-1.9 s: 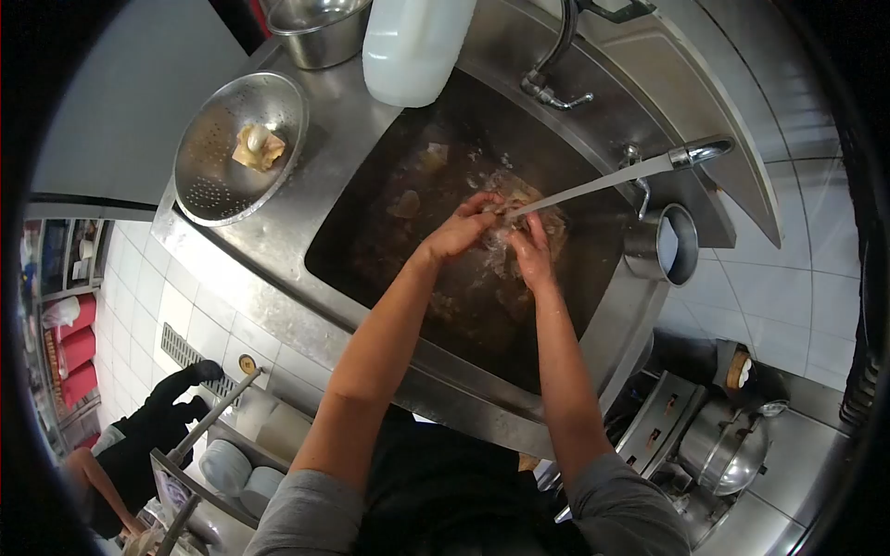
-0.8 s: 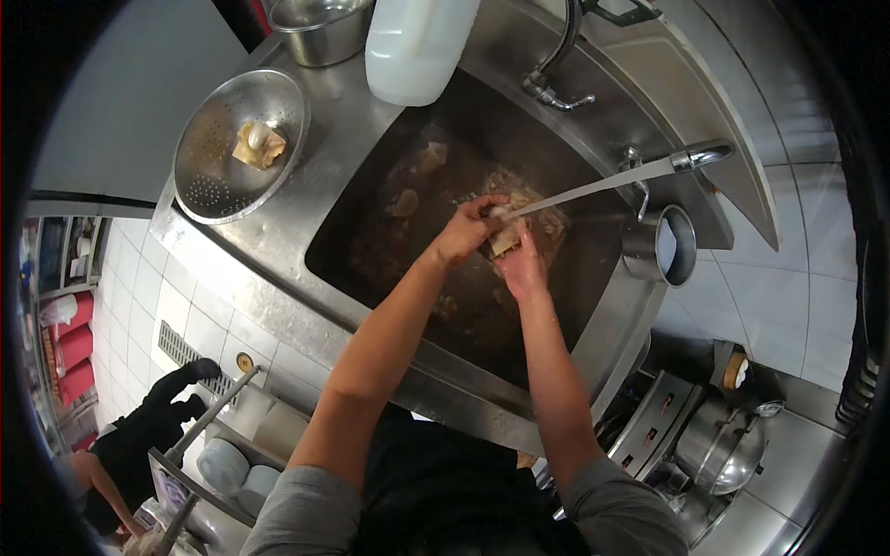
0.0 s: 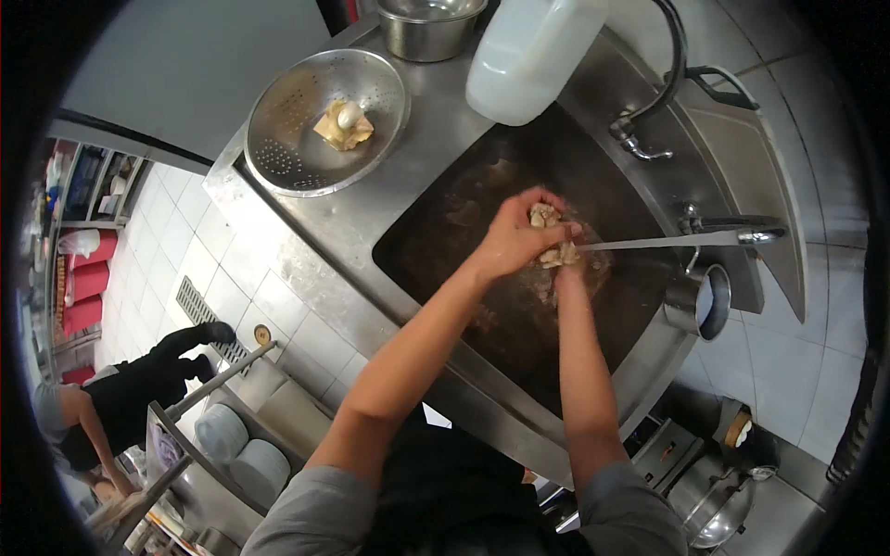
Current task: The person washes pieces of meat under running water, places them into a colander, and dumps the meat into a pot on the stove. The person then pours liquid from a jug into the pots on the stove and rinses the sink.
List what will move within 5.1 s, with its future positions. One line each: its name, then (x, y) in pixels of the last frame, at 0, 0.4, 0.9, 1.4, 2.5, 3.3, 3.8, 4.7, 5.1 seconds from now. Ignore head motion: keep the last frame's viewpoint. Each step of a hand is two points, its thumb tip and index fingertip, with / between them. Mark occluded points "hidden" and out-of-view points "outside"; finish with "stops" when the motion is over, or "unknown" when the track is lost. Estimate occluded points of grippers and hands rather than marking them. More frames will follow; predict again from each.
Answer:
brownish meat chunk: (551, 232) (303, 124) (313, 142) stops
yellow-brown bony meat chunk: hidden hidden (503, 241) (560, 265) (557, 247) (563, 272) (425, 144) (332, 84) (332, 84)
star-shaped yellow meat chunk: hidden hidden hidden hidden hidden hidden hidden (542, 243) (559, 250)
left hand: (576, 230)/(567, 212) (335, 116)/(305, 97) (419, 182)/(422, 164) (557, 249)/(564, 248) (554, 221)/(569, 221) (581, 251)/(585, 257) (430, 142)/(424, 106) (524, 235)/(521, 225) (552, 226)/(569, 240)
right hand: (565, 220)/(556, 216) (443, 213)/(469, 188) (515, 234)/(501, 227) (588, 261)/(588, 253) (583, 246)/(568, 233) (595, 253)/(600, 242) (520, 194)/(532, 183) (568, 237)/(542, 229) (577, 252)/(583, 234)

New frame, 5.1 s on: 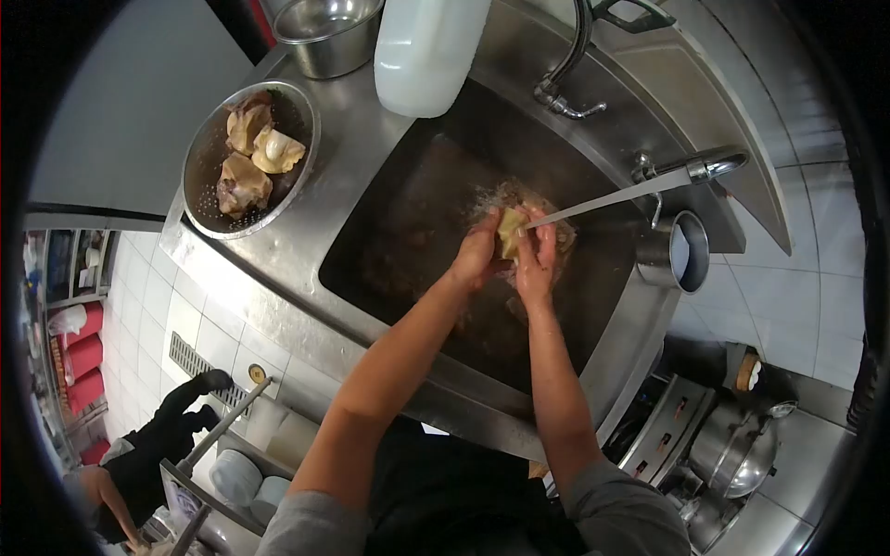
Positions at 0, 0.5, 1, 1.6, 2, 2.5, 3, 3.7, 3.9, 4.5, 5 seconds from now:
star-shaped yellow meat chunk: (512, 231) (526, 240) (392, 184) (235, 187) stops
pinkish meat chunk: hidden hidden hidden (467, 235) (522, 227) (508, 226) (515, 235) (500, 235) (508, 245) (369, 178) (259, 154)
left hand: (495, 209)/(517, 219) (512, 204)/(529, 214) (401, 178)/(377, 163) (301, 192)/(297, 174) (502, 212)/(506, 223) (493, 210)/(509, 203) (515, 225)/(518, 221) (490, 211)/(510, 217) (502, 218)/(522, 228) (382, 204)/(362, 153) (246, 177)/(231, 131)
right hand: (525, 230)/(528, 210) (516, 253)/(533, 219) (453, 231)/(450, 219) (479, 228)/(452, 226) (524, 239)/(525, 214) (525, 238)/(536, 210) (512, 249)/(531, 226) (513, 240)/(515, 219) (521, 241)/(518, 230) (453, 244)/(443, 239) (428, 262)/(433, 250)

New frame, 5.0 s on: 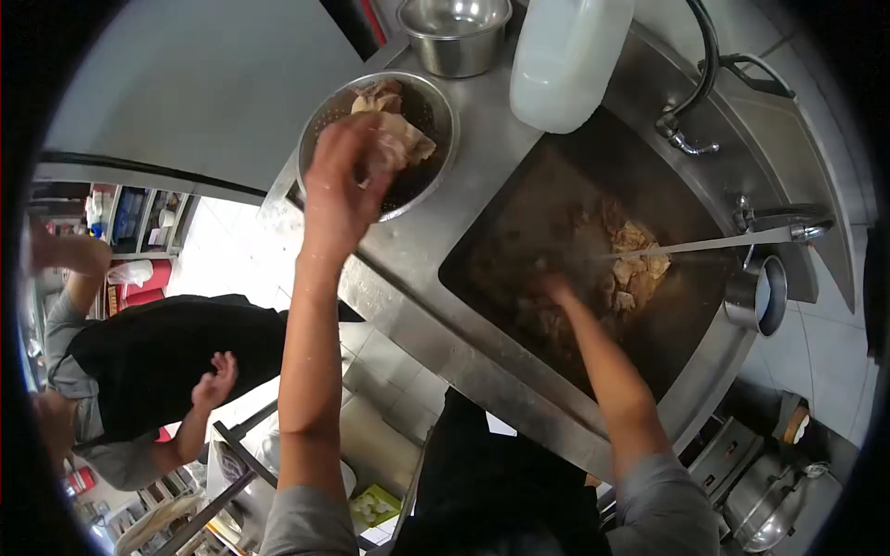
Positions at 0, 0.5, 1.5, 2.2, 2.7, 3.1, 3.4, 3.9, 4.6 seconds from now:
pinkish meat chunk: (396, 145) (416, 160) stops
knobby yellowish meat chunk: hidden (609, 256) (629, 254) (622, 230) (399, 98) (416, 98) stops
pale pink meat chunk: hidden hidden hidden hidden hidden (617, 255) (648, 258) (649, 274) (652, 271)
left hand: (386, 166)/(376, 117) (590, 260)/(566, 231) (623, 227)/(633, 237) (635, 231)/(626, 214) (425, 108)/(404, 73) (584, 202)/(565, 175) (615, 223)/(624, 229) (620, 244)/(628, 260) (636, 241)/(643, 246)
right hand: (530, 271)/(534, 260) (630, 247)/(617, 240) (632, 258)/(641, 245) (614, 264)/(620, 254) (588, 268)/(586, 261) (608, 242)/(604, 228) (628, 265)/(643, 236) (627, 268)/(632, 248) (641, 264)/(647, 250)

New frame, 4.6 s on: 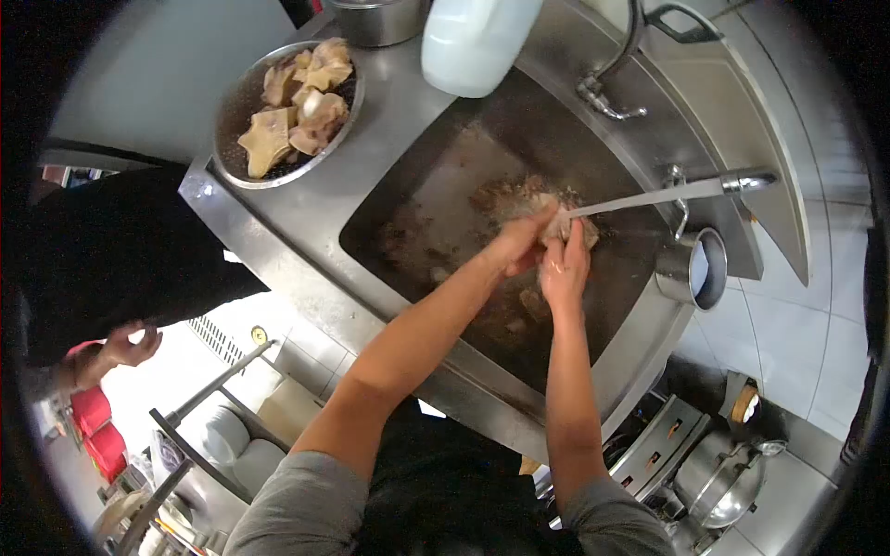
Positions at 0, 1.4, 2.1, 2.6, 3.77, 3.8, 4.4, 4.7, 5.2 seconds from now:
pale pink meat chunk: (552, 222) (229, 122) stops
tan bony meat chunk: hidden (502, 202) (539, 220) (523, 204) hidden hidden (282, 80) stops
yellow and pink meat chunk: hidden hidden hidden hidden (531, 209) (533, 212) (578, 349) (575, 319) (567, 224)
brown bony meat chunk: hidden hidden hidden hidden hidden hidden (564, 204) (585, 216) (563, 192)
left hand: (553, 206)/(562, 213) (503, 210)/(486, 199) (534, 210)/(536, 215) (530, 200)/(530, 192) (486, 187)/(492, 179) (489, 192)/(497, 183) (570, 215)/(566, 203) (588, 223)/(585, 207) (560, 210)/(574, 183)
right hand: (555, 227)/(564, 215) (547, 204)/(521, 200) (552, 214)/(561, 201) (543, 203)/(533, 209) (558, 202)/(540, 197) (564, 205)/(547, 199) (598, 326)/(585, 325) (595, 300)/(583, 294) (560, 199)/(552, 191)

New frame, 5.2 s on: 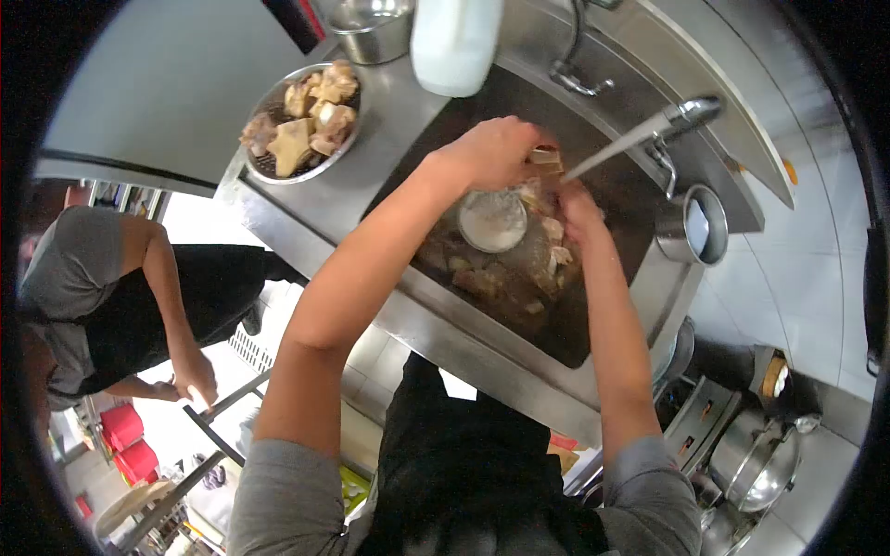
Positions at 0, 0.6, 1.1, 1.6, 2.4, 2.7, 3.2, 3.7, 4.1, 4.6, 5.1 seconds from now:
yellow and pink meat chunk: (563, 199) (447, 127) (325, 116) (325, 116) (325, 116) (325, 116) (325, 116) (325, 116) (325, 116) (325, 116) hidden
brown bony meat chunk: (542, 160) (283, 82) (290, 96) (290, 96) (290, 96) (290, 96) (290, 96) (290, 96) (290, 96) (290, 96) hidden
small whitish meat chunk: hidden hidden hidden hidden (536, 180) (516, 184) (513, 190) (519, 201) (522, 190) (523, 170) (231, 142)
large pale meat chunk: hidden hidden hidden hidden hidden hidden (538, 183) (541, 191) (547, 185) (552, 185) (330, 90)
left hand: (540, 174)/(551, 151) (282, 90)/(280, 63) (292, 106)/(286, 86) (481, 205)/(483, 197) (555, 188)/(562, 184) (517, 164)/(529, 168) (527, 171)/(533, 172) (529, 170)/(540, 180) (524, 160)/(538, 175) (539, 168)/(536, 177) (247, 143)/(221, 124)
right hand: (552, 175)/(545, 171) (428, 112)/(439, 98) (458, 258)/(452, 241) (484, 261)/(479, 263) (511, 294)/(506, 283) (513, 283)/(516, 270) (522, 190)/(545, 162) (541, 204)/(552, 175) (540, 185)/(551, 166) (546, 178)/(559, 163) (346, 97)/(366, 69)

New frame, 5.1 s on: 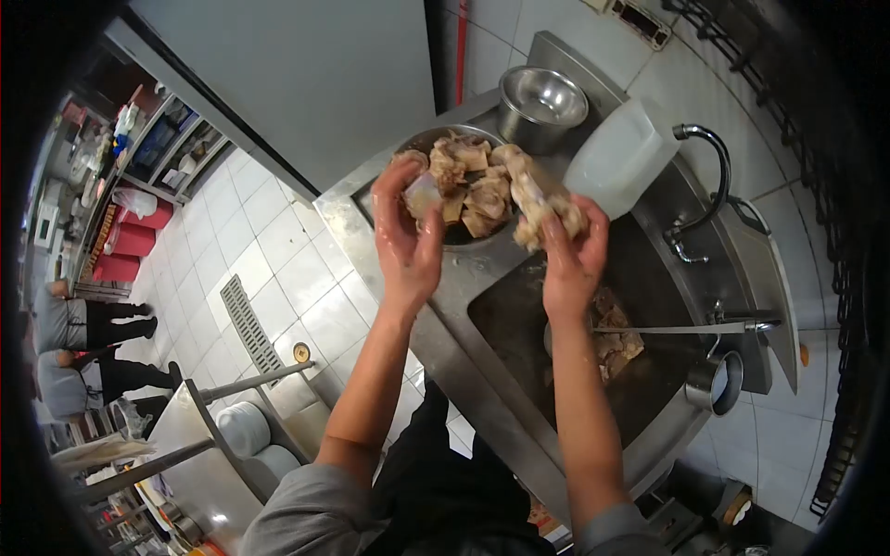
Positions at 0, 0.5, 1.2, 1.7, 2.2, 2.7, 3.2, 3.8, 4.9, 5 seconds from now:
perforated steel colander: (452, 188) (453, 186) (457, 189) (477, 224) (609, 400) (653, 469) (664, 527) hidden outside outside
left hand: (437, 203)/(417, 165) (384, 177)/(381, 158) (464, 116)/(460, 133) (493, 173)/(482, 171) (610, 386)/(624, 350) (667, 505)/(685, 465) outside/(699, 530) unknown
right hand: (554, 220)/(574, 199) (528, 154)/(528, 154) (518, 204)/(490, 207) (521, 263)/(510, 253) (617, 454)/(617, 437) (648, 517)/(647, 500) outside/(662, 544) unknown

